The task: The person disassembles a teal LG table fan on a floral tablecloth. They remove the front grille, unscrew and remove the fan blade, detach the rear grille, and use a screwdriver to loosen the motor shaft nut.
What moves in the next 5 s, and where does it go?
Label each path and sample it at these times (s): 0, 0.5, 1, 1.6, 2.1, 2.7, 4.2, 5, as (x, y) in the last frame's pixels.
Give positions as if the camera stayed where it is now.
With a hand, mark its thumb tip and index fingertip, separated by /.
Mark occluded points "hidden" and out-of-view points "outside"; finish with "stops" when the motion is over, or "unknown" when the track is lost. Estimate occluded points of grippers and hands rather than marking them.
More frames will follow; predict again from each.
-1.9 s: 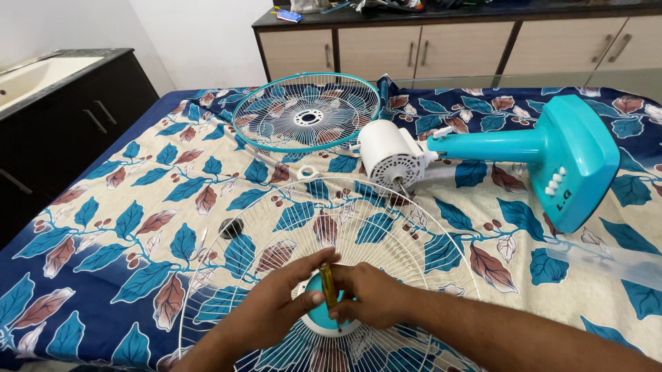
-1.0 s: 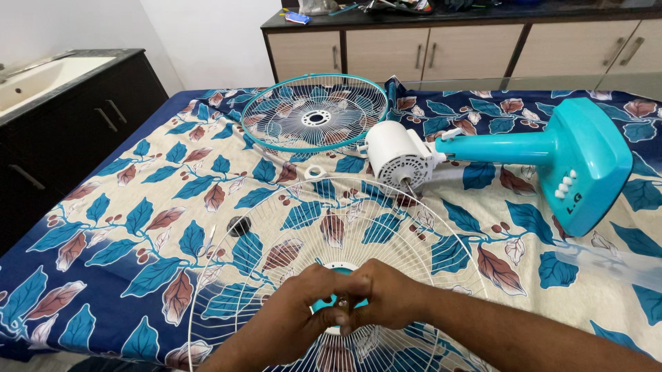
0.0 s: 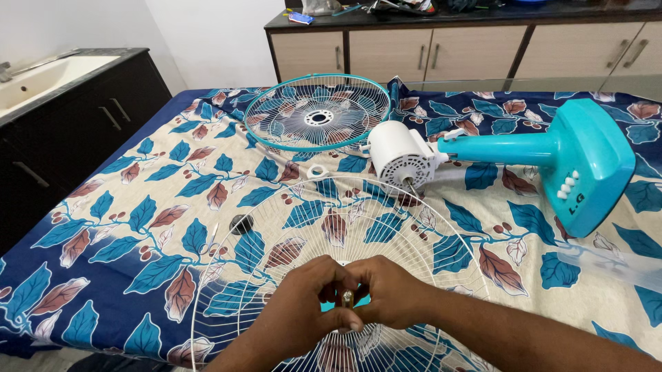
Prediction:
yellow-handled screwdriver: (348, 300) (339, 300) (432, 211) (465, 220) (458, 233) (443, 186) (361, 238) (323, 238)
white wire fan grille: (340, 292) (340, 292) (340, 292) (340, 295) (340, 296) (314, 276) (177, 183) (177, 183)
round teal grille cap: (340, 296) (340, 296) (340, 296) (340, 296) (340, 296) (340, 296) (321, 277) (203, 262)
left hand: (361, 328)/(345, 294) (354, 331)/(331, 293) (350, 334)/(347, 331) (344, 296)/(345, 291) (225, 267)/(198, 256) (176, 270)/(191, 278) (197, 231)/(208, 236) (181, 277)/(179, 274)
right hand: (345, 330)/(337, 306) (347, 318)/(342, 305) (442, 196)/(427, 188) (450, 214)/(442, 234) (443, 241)/(444, 250) (425, 189)/(418, 204) (353, 261)/(351, 259) (304, 246)/(310, 251)

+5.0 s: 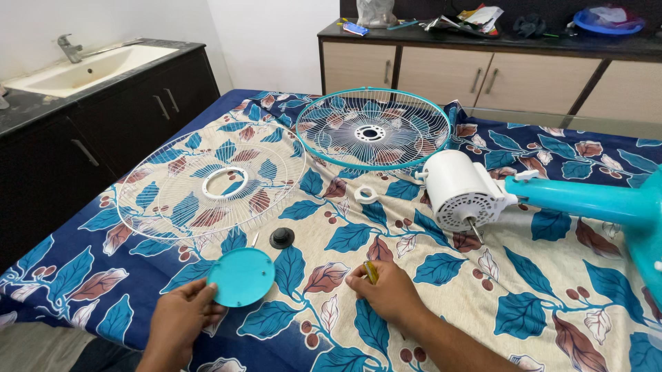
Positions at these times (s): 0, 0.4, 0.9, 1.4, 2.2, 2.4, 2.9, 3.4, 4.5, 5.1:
yellow-handled screwdriver: (370, 273) (375, 275) (400, 294) (541, 264) (587, 267) (587, 266) (601, 264) (630, 274) (475, 274) (476, 271)
round teal grille cap: (241, 277) (197, 271) (193, 268) (218, 257) stops
teal fan stand with white motor: (579, 199) (579, 199) (579, 199) (579, 199) (584, 198) (595, 201) (592, 212) stops
left hand: (215, 286)/(212, 281) (170, 284)/(158, 285) (174, 272)/(153, 268) (396, 252)/(398, 250) (472, 213)/(479, 236) (473, 220)/(488, 239) (459, 240)/(458, 261) (455, 255)/(452, 273) (480, 301)/(457, 259) (482, 314)/(456, 259)
right hand: (349, 279)/(353, 284) (352, 281)/(358, 285) (406, 252)/(385, 265) (572, 239)/(548, 255) (569, 286)/(573, 283) (567, 287)/(573, 283) (581, 281)/(585, 279) (610, 291)/(611, 288) (480, 286)/(469, 277) (479, 291)/(474, 280)

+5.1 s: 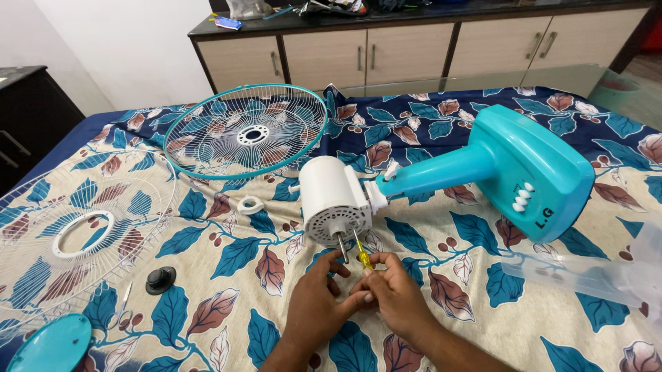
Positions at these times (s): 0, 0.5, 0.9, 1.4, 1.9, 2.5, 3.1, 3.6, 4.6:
left hand: (370, 300)/(341, 252) (372, 305)/(341, 253) (374, 304)/(340, 255) (374, 305)/(340, 254) (374, 300)/(332, 267) (376, 293)/(369, 299) (369, 290)/(375, 289) (368, 285)/(370, 288) (364, 286)/(368, 285)
right hand: (371, 275)/(368, 264) (371, 274)/(372, 263) (372, 273)/(371, 263) (370, 273)/(371, 263) (382, 266)/(361, 271) (364, 270)/(364, 264) (370, 260)/(353, 264) (367, 260)/(355, 264) (364, 261)/(355, 264)

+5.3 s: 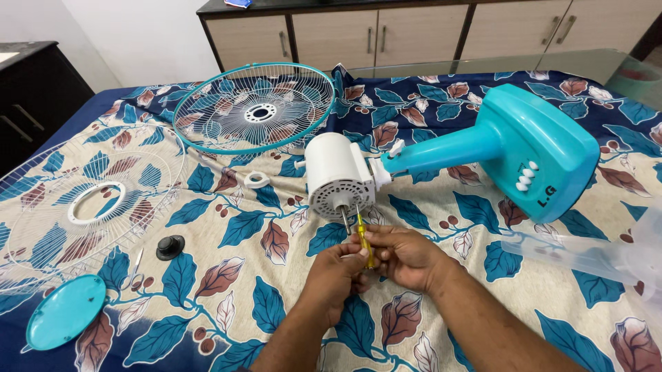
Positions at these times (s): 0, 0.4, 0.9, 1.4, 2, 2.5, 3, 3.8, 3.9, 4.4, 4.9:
left hand: (367, 250)/(366, 252) (375, 256)/(373, 254) (372, 254)/(375, 259) (373, 255)/(370, 256) (376, 260)/(366, 251) (373, 262)/(357, 249) (371, 257)/(355, 248) (374, 263)/(355, 241) (372, 264)/(352, 242) (370, 259)/(346, 234) (371, 261)/(347, 233)

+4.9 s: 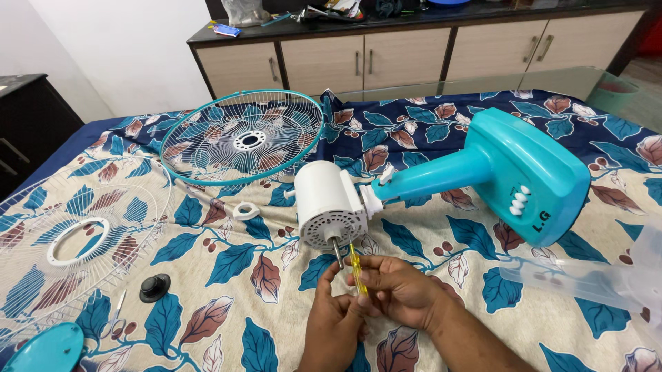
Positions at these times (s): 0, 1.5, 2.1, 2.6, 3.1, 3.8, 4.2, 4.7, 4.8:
yellow-handled screwdriver: (357, 269) (359, 270) (359, 270) (365, 265) (370, 267) (339, 273) (338, 264) (333, 269) (333, 269)
teal fan stand with white motor: (440, 176) (440, 176) (440, 176) (440, 176) (440, 176) (431, 176) (428, 176) stops
left hand: (365, 297)/(341, 265) (372, 301)/(332, 263) (370, 300)/(332, 264) (367, 297)/(342, 268) (333, 267)/(353, 260) (324, 283)/(345, 242) (329, 290)/(342, 242) stops
right hand: (364, 271)/(351, 263) (359, 269)/(348, 260) (367, 268)/(351, 263) (362, 267)/(352, 263) (376, 256)/(357, 267) (340, 274)/(334, 277) (336, 275)/(327, 268) stops

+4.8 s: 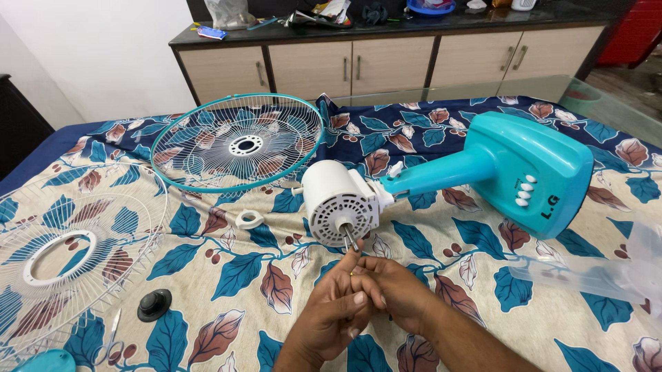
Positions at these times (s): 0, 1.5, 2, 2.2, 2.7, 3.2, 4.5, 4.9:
teal fan stand with white motor: (445, 174) (462, 178) stops
left hand: (362, 291)/(361, 241) (378, 317)/(355, 303) (364, 318)/(345, 302) (362, 309)/(344, 301) (369, 320)/(344, 296) (351, 304)/(337, 303) (355, 306)/(337, 305) (355, 301)/(338, 319)
right hand: (357, 273)/(345, 273) (344, 271)/(348, 274) (342, 288)/(344, 282) (341, 281)/(341, 283) (342, 282)/(345, 275) (345, 281)/(338, 280) (336, 275)/(343, 274) (340, 280)/(339, 273)

